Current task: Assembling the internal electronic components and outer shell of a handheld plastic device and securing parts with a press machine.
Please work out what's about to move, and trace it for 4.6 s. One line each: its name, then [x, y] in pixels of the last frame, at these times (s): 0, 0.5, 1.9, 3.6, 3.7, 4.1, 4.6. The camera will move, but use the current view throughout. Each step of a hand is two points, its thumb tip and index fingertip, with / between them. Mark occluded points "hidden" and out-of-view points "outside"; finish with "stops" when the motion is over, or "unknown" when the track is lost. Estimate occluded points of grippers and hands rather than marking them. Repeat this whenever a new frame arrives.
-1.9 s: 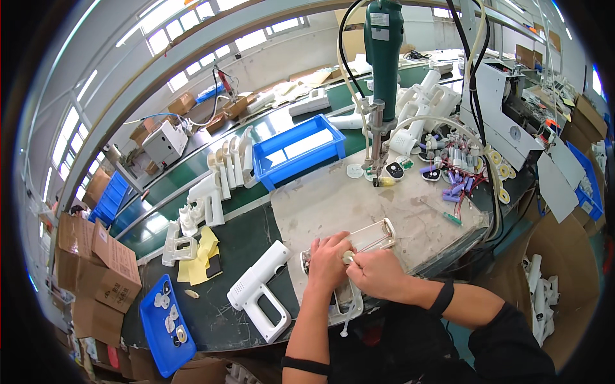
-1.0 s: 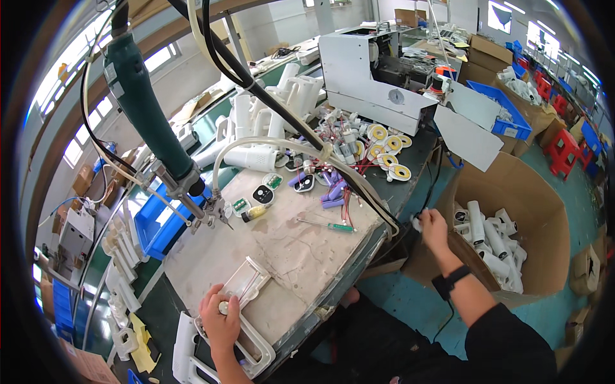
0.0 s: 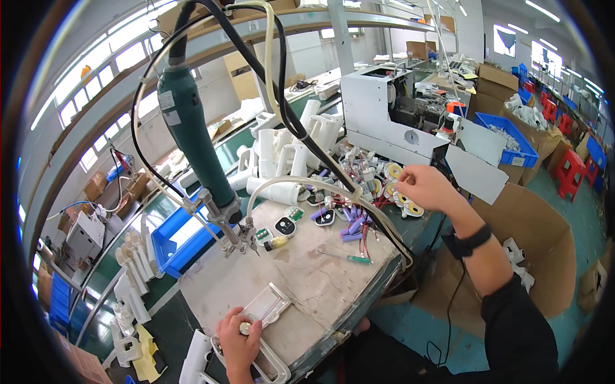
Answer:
white cap with clear tube: hidden hidden hidden hidden [277, 332] [300, 364] [291, 338]
open white shell with electronics: [258, 324] [256, 324] [257, 325] hidden hidden [244, 343] [255, 335]
left hand: [257, 326]/[247, 323] [256, 328]/[244, 319] [266, 323]/[250, 316] [246, 358]/[239, 341] [231, 368]/[233, 333] [276, 368]/[290, 332] [247, 336]/[231, 316]
right hand: [399, 187]/[404, 186] [374, 188]/[376, 185] [415, 78]/[412, 69] unknown

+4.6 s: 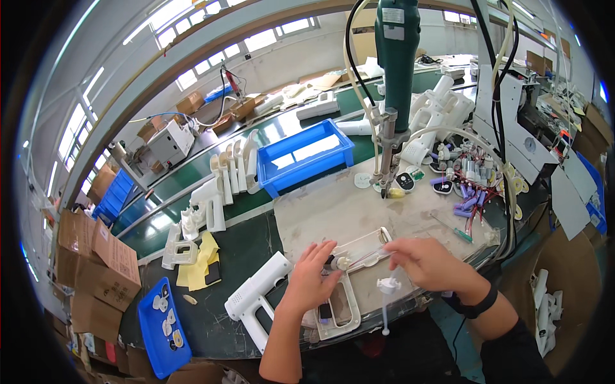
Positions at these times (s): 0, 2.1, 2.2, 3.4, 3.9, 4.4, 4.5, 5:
white cap with clear tube: [387, 285] [374, 286] [374, 285] [372, 286] [375, 275] [366, 262] [363, 260] [360, 271]
left hand: [336, 271]/[330, 246] [345, 267]/[342, 250] [345, 267]/[342, 249] unknown
right hand: [397, 258]/[389, 249] [358, 257]/[363, 255] [361, 259]/[364, 256] [365, 261]/[360, 255] [378, 231]/[379, 223] [395, 244]/[395, 231] [389, 246]/[391, 232] [391, 245]/[393, 236]

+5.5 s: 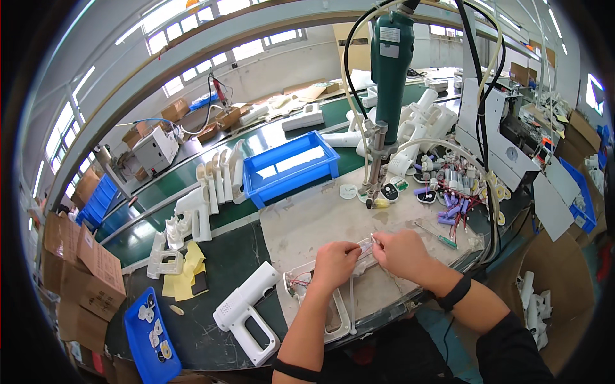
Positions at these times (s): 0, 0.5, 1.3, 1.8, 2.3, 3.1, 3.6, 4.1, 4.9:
white cap with clear tube: [354, 273] [354, 271] [361, 271] [361, 273] [362, 275] [364, 277] [366, 282] [361, 270] [361, 270]
open white shell with electronics: [334, 286] [334, 286] [334, 286] [334, 286] [334, 286] [334, 285] [336, 283] [312, 285] [293, 292]
green circuit board panel: [289, 284] [289, 284] [289, 284] [289, 284] [289, 284] hidden hidden [280, 292] [271, 293]
left hand: [359, 250]/[357, 247] [357, 247]/[357, 244] [359, 251]/[358, 249] [360, 253]/[357, 250] [360, 253]/[357, 251] [332, 273]/[331, 257] [331, 278]/[321, 254] [300, 313]/[273, 284] [294, 313]/[262, 291]
right hand: [375, 246]/[378, 242] [375, 244]/[380, 245] [372, 246]/[375, 243] [372, 243]/[374, 241] [377, 255]/[380, 254] [368, 271]/[366, 266] [367, 273]/[362, 266] [405, 286]/[406, 281] [400, 295]/[405, 287]

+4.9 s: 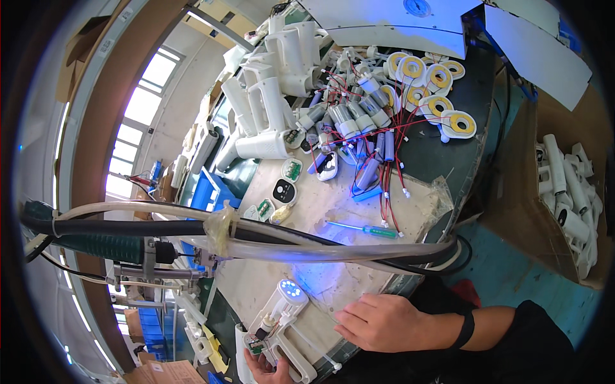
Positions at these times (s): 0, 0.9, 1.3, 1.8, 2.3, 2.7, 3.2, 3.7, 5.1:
white gun-shaped shell cover: [241, 355] [241, 355] [241, 355] [241, 355] [241, 355] [241, 355] [241, 355] [241, 355] [255, 355]
left hand: [281, 356]/[249, 349] [285, 359]/[249, 350] [288, 357]/[252, 349] [290, 356]/[253, 348] [290, 356]/[252, 347] [290, 356]/[253, 348] [290, 356]/[253, 348] [289, 356]/[252, 348] [255, 357]/[237, 340]
right hand: [344, 330]/[347, 317] [348, 322]/[351, 316] [351, 320]/[350, 313] [352, 318]/[352, 311] [351, 318]/[349, 311] [350, 318]/[349, 310] [350, 316]/[349, 308] stops

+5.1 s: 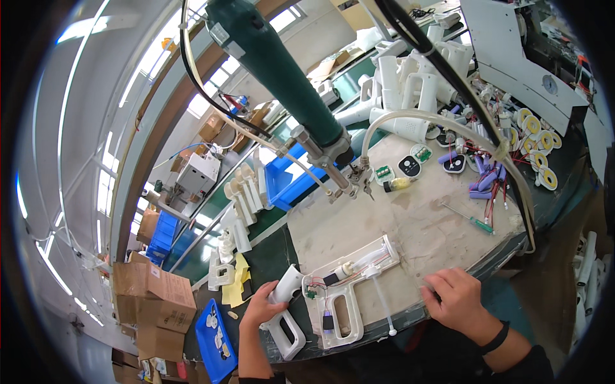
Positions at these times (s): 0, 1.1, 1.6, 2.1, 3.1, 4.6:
white gun-shaped shell cover: [283, 302] [283, 296] [273, 299] [268, 313] stops
small green screwdriver: [473, 220] [473, 220] [473, 220] [473, 220] [353, 287] [321, 293]
left hand: [283, 304]/[273, 281] [284, 301]/[274, 270] [272, 304]/[263, 279] [296, 300]/[276, 279] [303, 288]/[302, 279] [307, 287]/[311, 278]
right hand: [428, 285]/[433, 276] [432, 281]/[437, 272] [430, 282]/[434, 272] [451, 265]/[455, 254] [378, 308]/[361, 284] [329, 305]/[324, 292]

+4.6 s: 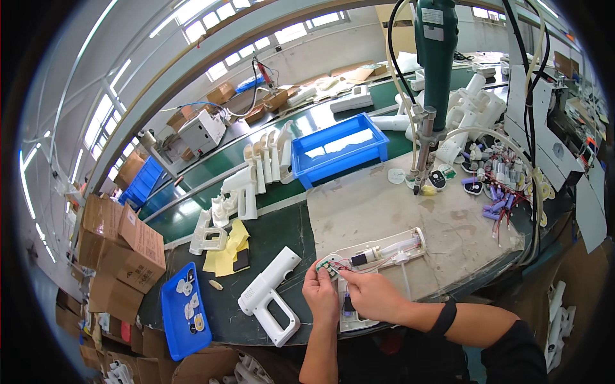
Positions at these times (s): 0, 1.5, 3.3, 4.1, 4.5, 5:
small green screwdriver: [342, 274] [345, 270] [458, 250] stops
left hand: [322, 267]/[326, 259] [321, 268]/[321, 259] [332, 277]/[321, 253] [328, 267]/[328, 256] [332, 276]/[324, 253] [310, 285]/[295, 255]
right hand: [350, 287]/[342, 274] [362, 287]/[351, 269] [458, 260]/[454, 246] stops

